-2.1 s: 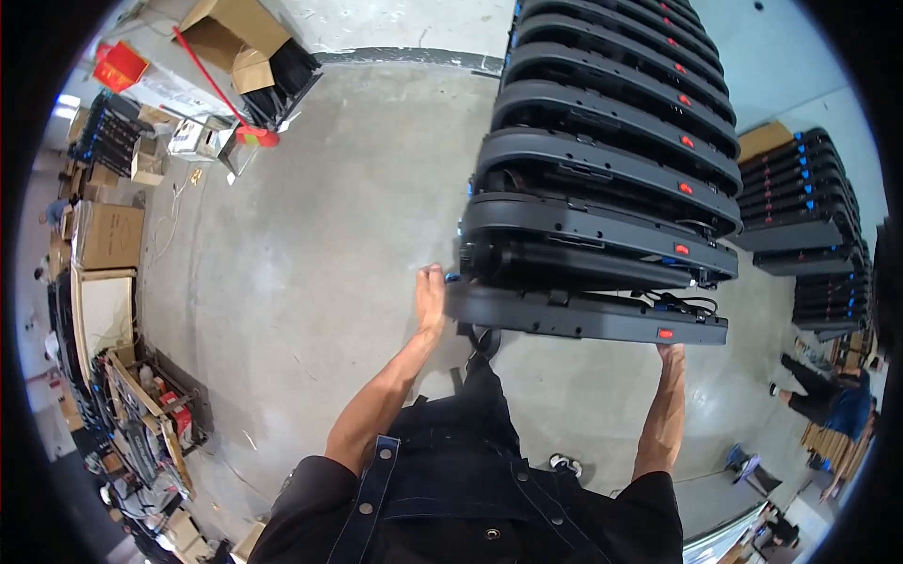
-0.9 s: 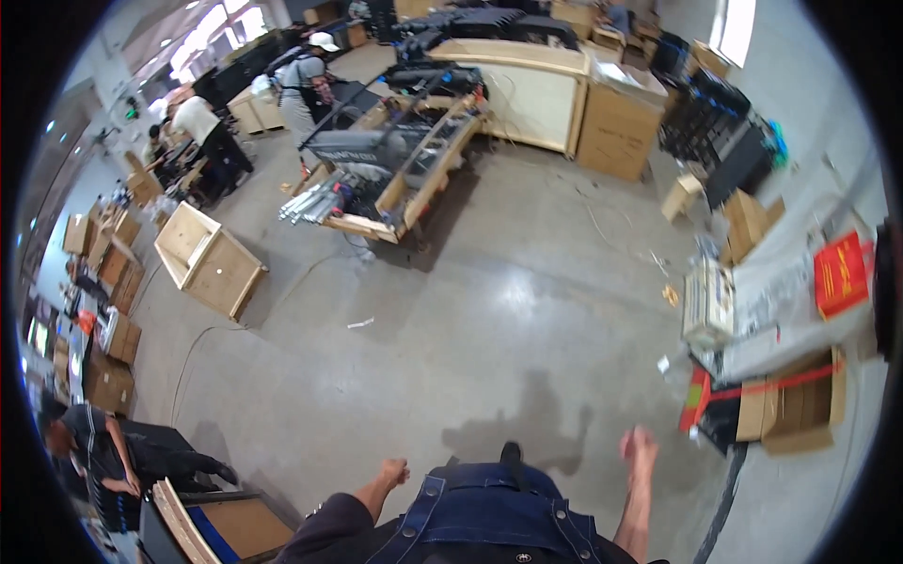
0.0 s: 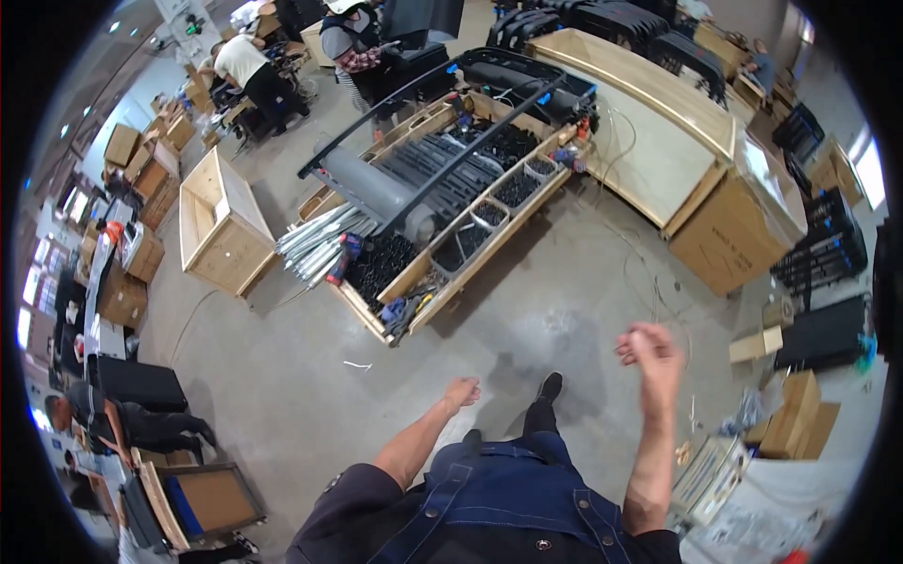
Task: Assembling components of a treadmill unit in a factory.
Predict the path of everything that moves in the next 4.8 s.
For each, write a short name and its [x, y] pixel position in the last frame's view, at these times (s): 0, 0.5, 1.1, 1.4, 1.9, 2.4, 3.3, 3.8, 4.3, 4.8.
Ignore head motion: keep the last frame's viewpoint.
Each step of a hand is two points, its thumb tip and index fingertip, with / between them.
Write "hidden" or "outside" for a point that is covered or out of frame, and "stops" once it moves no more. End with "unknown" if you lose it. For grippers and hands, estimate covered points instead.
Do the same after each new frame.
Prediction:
black support bar: hidden hidden hidden [498, 178] [543, 148] [461, 94] [455, 129] hidden hidden hidden
treadmill deck with running belt: [420, 20] [420, 20] [420, 20] [420, 20] [420, 20] [461, 50] [438, 63] [430, 77] [434, 103] [441, 123]
left hand: [477, 377]/[477, 381] [484, 246]/[483, 254] [464, 223]/[450, 223] [505, 177]/[502, 177] [481, 122]/[469, 133] [381, 70]/[388, 74] [429, 88]/[432, 95] [441, 95]/[444, 102] [435, 143]/[442, 146] [433, 174]/[436, 183]
right hand: [636, 334]/[634, 326] [589, 318]/[589, 314] [607, 254]/[608, 256] [520, 175]/[520, 187] [590, 125]/[599, 135] [497, 108]/[488, 110] [459, 132]/[453, 129] [461, 135]/[460, 139] [545, 64]/[539, 71] [551, 78]/[560, 84]

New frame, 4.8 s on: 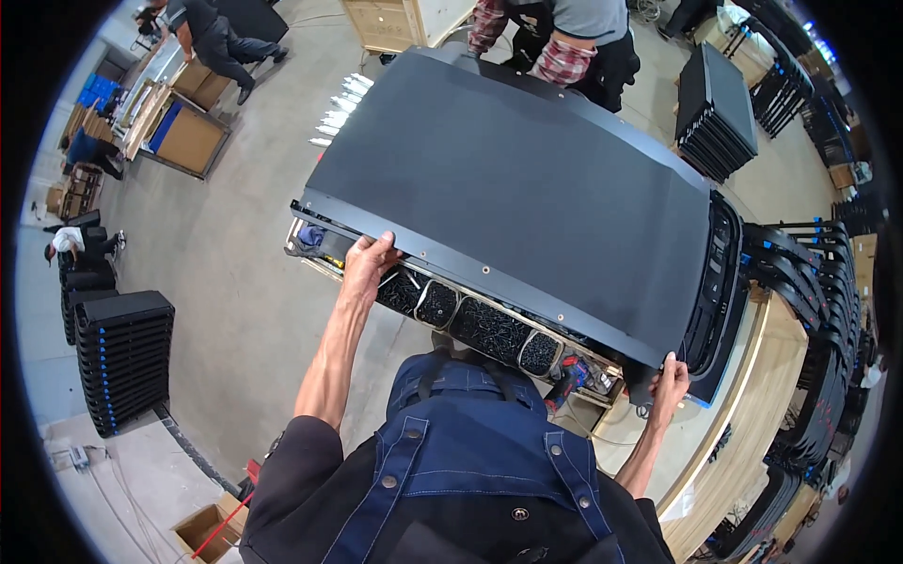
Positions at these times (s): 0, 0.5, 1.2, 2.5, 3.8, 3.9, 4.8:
treadmill deck with running belt: [515, 197] [519, 194] [548, 213] [508, 190] stops
black pneumatic screwdriver: hidden hidden hidden [672, 421] [554, 379] [539, 365] [574, 355]
silver socket bit: hidden hidden hidden hidden [489, 371] [467, 360] [497, 332]
left hand: [389, 231]/[389, 237] [384, 239]/[389, 262] [377, 212]/[392, 215] [409, 355]/[403, 360] [431, 331]/[440, 326] [443, 346]/[454, 341] [491, 329]/[494, 329]
right hand: [674, 354]/[666, 369] [654, 368]/[667, 361] [651, 363]/[664, 366] [671, 414]/[670, 416] [592, 369]/[607, 328] [582, 348]/[591, 312] [588, 336]/[612, 314]

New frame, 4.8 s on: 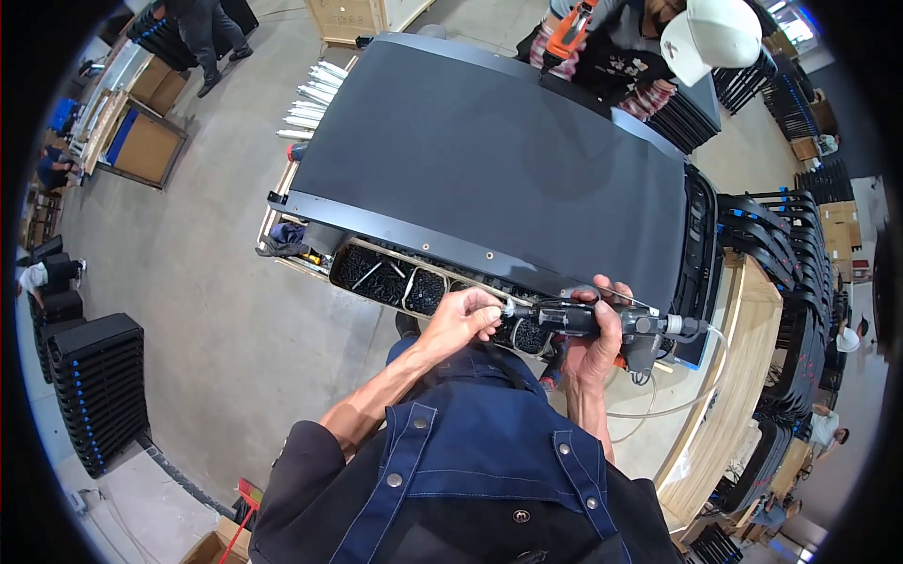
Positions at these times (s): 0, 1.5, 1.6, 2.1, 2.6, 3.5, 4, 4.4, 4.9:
black pneumatic screwdriver: [600, 321] [535, 250] [539, 244] [539, 244] [539, 244] [539, 244] [539, 244] [539, 244] [532, 227]
small silver wrench: [409, 285] [409, 285] [409, 285] [409, 285] [388, 363] [434, 366] [465, 367] [467, 344] [486, 317]
silver socket bit: [509, 310] hidden hidden hidden hidden hidden hidden hidden [466, 244]
left hand: [499, 309]/[500, 309] [385, 272]/[378, 272] [389, 283]/[380, 274] [380, 272]/[380, 256] [390, 312]/[405, 323] [475, 342]/[471, 329] [476, 308]/[476, 299] [491, 291]/[495, 296] [503, 257]/[503, 266]
right hand: [603, 303]/[620, 281] [502, 266]/[531, 233] [494, 291]/[504, 282] [425, 309]/[425, 300] [431, 303]/[431, 301] [490, 342]/[495, 338] [492, 310]/[495, 308] [518, 314]/[517, 304] [498, 251]/[517, 206]

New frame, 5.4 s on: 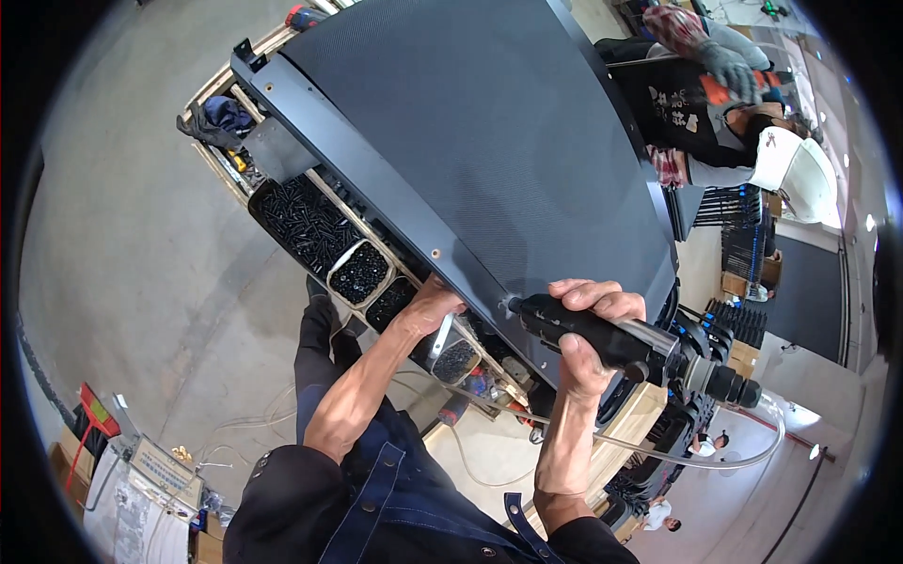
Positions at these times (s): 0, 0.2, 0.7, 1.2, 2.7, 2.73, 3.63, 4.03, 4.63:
black pneumatic screwdriver: [621, 343] [615, 344] [627, 347] [601, 344] [435, 474] [436, 479] [461, 503] [465, 507] [464, 513]
small silver wrench: [443, 333] [445, 333] [449, 326] hidden [303, 213] stops
silver socket bit: [511, 303] [504, 310] [510, 307] hidden [447, 414] [446, 419] [481, 470] [486, 473] [484, 478]
left hand: [478, 290]/[475, 287] [479, 292]/[477, 290] [482, 291]/[485, 293] [354, 250]/[353, 239] [447, 434]/[435, 424] [447, 438]/[433, 428] [461, 532]/[446, 475] [458, 536]/[455, 478] [460, 535]/[457, 484]
right hand: [565, 345]/[608, 305] [564, 352]/[612, 309] [576, 351]/[634, 267] [544, 300]/[599, 282] [455, 405]/[452, 402] [455, 402]/[452, 399] [485, 483]/[485, 473] stops

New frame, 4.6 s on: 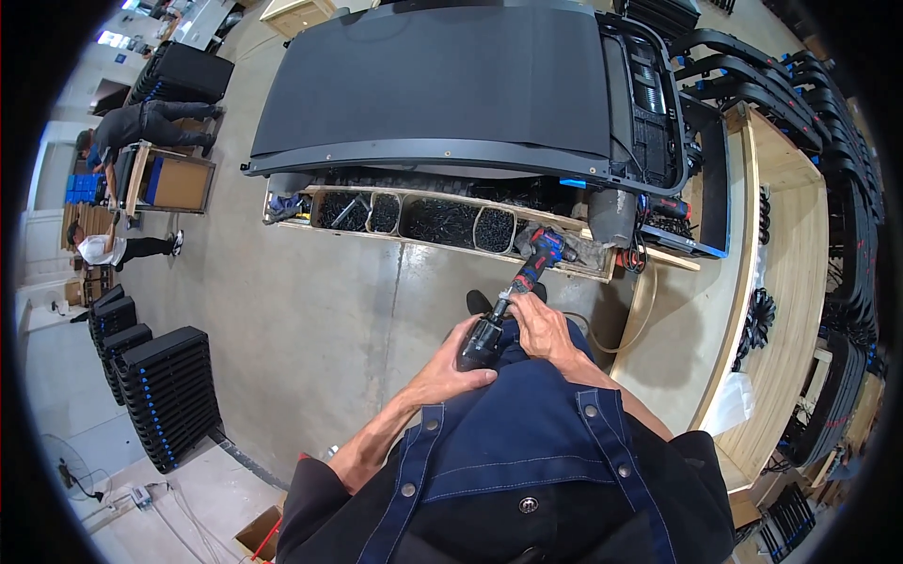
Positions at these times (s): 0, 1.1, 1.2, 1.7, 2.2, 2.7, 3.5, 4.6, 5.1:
black pneumatic screwdriver: [481, 340] [436, 359] [435, 353] [486, 315] [601, 314] [683, 355] [674, 281] [669, 260] [669, 260]
silver socket bit: [504, 299] [563, 292] [579, 283] hidden hidden hidden hidden hidden hidden
left hand: [493, 377]/[481, 317] [437, 324]/[448, 339] [440, 318]/[450, 333] [501, 270]/[511, 295] [596, 281]/[600, 296] [555, 309]/[556, 316] [443, 342]/[446, 346] [442, 278]/[446, 280] [420, 229]/[421, 225]
right hand: [513, 309]/[511, 300] [561, 284]/[561, 284] [575, 272]/[577, 272] [570, 280]/[563, 283] [603, 319]/[601, 322] [704, 389]/[691, 383] [673, 273]/[678, 282] [541, 268]/[568, 270] [536, 283]/[566, 276]

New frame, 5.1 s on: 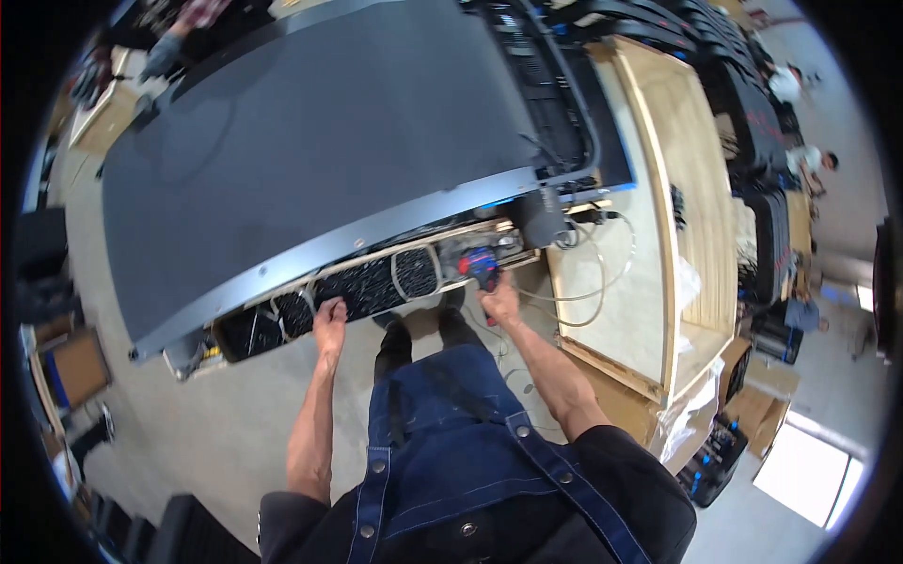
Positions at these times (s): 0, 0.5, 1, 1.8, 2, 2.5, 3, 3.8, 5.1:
orange pneumatic screwdriver: hidden [551, 257] [579, 252] [713, 343] [705, 343] [605, 294] [595, 256] [644, 202] [588, 159]
small bunch of black screws: hidden hidden hidden [339, 297] [339, 298] [373, 311] [464, 306] [529, 204] [505, 267]
left hand: [340, 302]/[337, 296] [341, 310]/[322, 293] [342, 308]/[333, 288] [334, 288]/[346, 282] [331, 286]/[342, 281] [364, 304]/[376, 299] [456, 311]/[470, 302] [536, 205]/[538, 202] [521, 264]/[525, 258]
right hand: [477, 293]/[499, 271] [559, 249]/[553, 246] [575, 241]/[567, 236] [726, 367]/[712, 334] [738, 351]/[720, 321] [636, 295]/[621, 249] [612, 256]/[609, 224] [643, 188]/[659, 166] [558, 159]/[576, 128]

